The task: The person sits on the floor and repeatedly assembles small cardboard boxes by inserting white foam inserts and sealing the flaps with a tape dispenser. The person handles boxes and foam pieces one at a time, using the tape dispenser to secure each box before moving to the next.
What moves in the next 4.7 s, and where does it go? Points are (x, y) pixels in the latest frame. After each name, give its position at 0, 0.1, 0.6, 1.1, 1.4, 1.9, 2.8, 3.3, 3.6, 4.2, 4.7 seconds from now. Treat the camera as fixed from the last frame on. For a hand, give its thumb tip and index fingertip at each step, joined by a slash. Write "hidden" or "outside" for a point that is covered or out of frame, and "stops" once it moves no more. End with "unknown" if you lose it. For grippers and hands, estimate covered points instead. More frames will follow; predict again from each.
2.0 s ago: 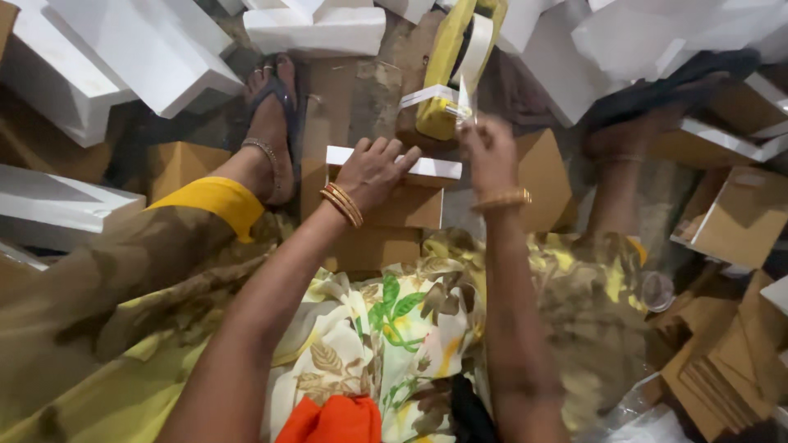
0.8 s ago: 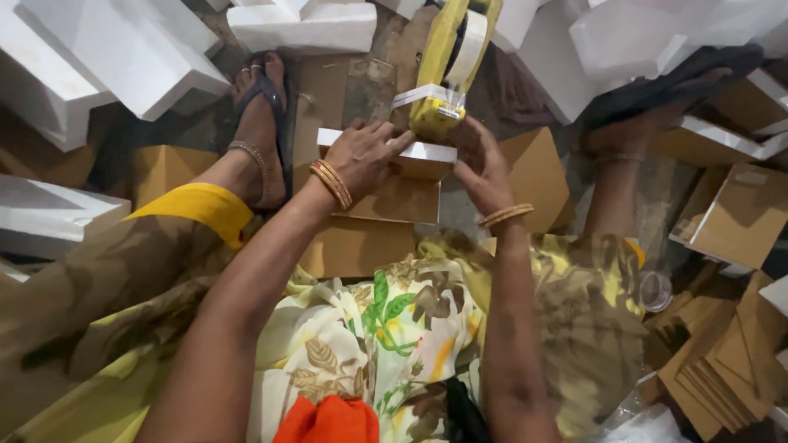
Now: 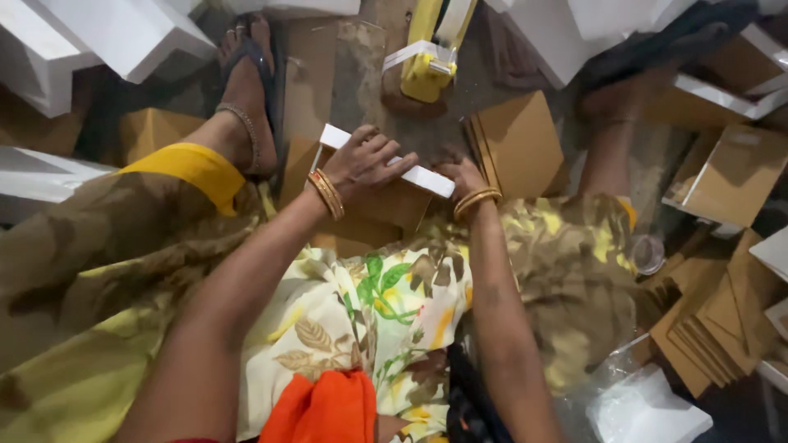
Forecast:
cardboard box with white foam insert: (379, 187) (381, 184) (408, 178) (425, 180) (436, 174) (446, 175) (448, 172) (444, 194) stops
left hand: (391, 165)/(412, 155) (392, 161)/(414, 154) (385, 163)/(393, 124) (389, 151)/(397, 128) (399, 144)/(404, 127) (404, 151)/(408, 121) (392, 158)/(404, 115) (392, 181)/(394, 153) stops
right hand: (438, 164)/(441, 148) (439, 171)/(434, 154) (468, 200)/(466, 169) (455, 54)/(453, 60) (410, 166)/(409, 157) (405, 171)/(406, 163) (421, 97)/(453, 56) (417, 140)/(431, 133) (413, 142)/(418, 131) (416, 152)/(417, 137) (447, 138)/(460, 126)

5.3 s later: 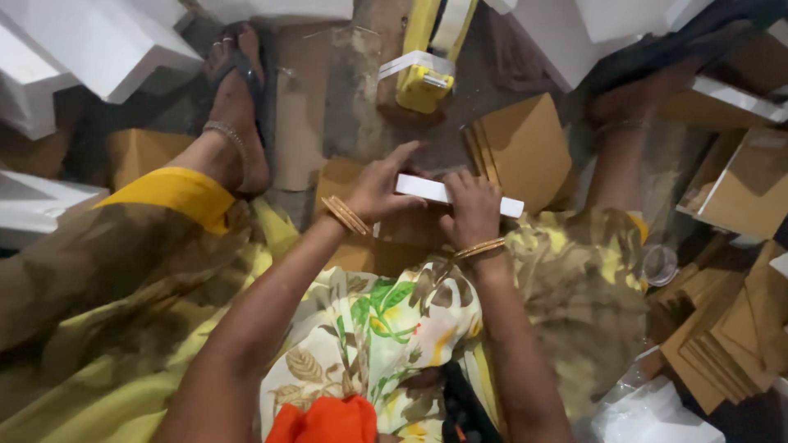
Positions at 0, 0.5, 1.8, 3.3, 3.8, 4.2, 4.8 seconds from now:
white L-shaped foam insert: (281, 9) (281, 9) outside (402, 192) (389, 193) (393, 192) (397, 196)
large brown cardboard sheet: (376, 246) (376, 246) (324, 186) (384, 206) (378, 236) (404, 232) hidden
left hand: (421, 205)/(424, 139) (399, 197)/(400, 146) (387, 203)/(383, 162) (353, 162)/(349, 146) (354, 188)/(359, 161) (354, 205)/(351, 159) (382, 192)/(384, 163)
right hand: (445, 215)/(446, 182) (456, 212)/(453, 175) (327, 13)/outside (421, 261)/(424, 235) (411, 261)/(394, 218) (415, 251)/(391, 201) (459, 198)/(489, 151)

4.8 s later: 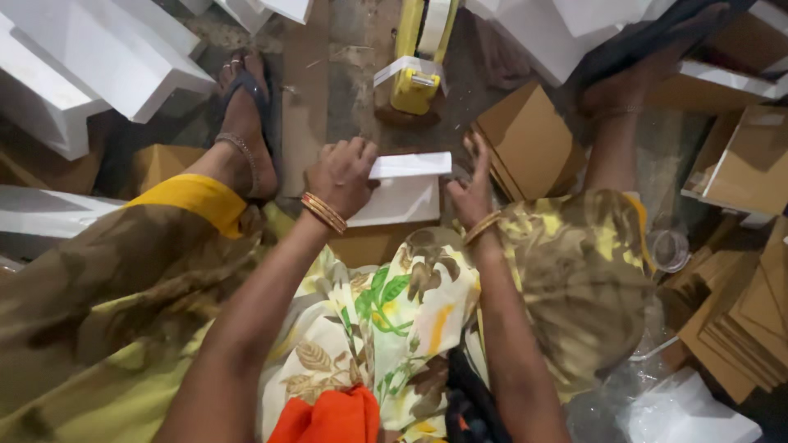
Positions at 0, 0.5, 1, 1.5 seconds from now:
left hand: (373, 181)/(372, 153) (390, 179)/(393, 150) (389, 173)/(386, 147) (399, 175)/(397, 142)
right hand: (450, 184)/(476, 136) (424, 186)/(430, 145) (525, 175)/(537, 143) (518, 169)/(522, 149)

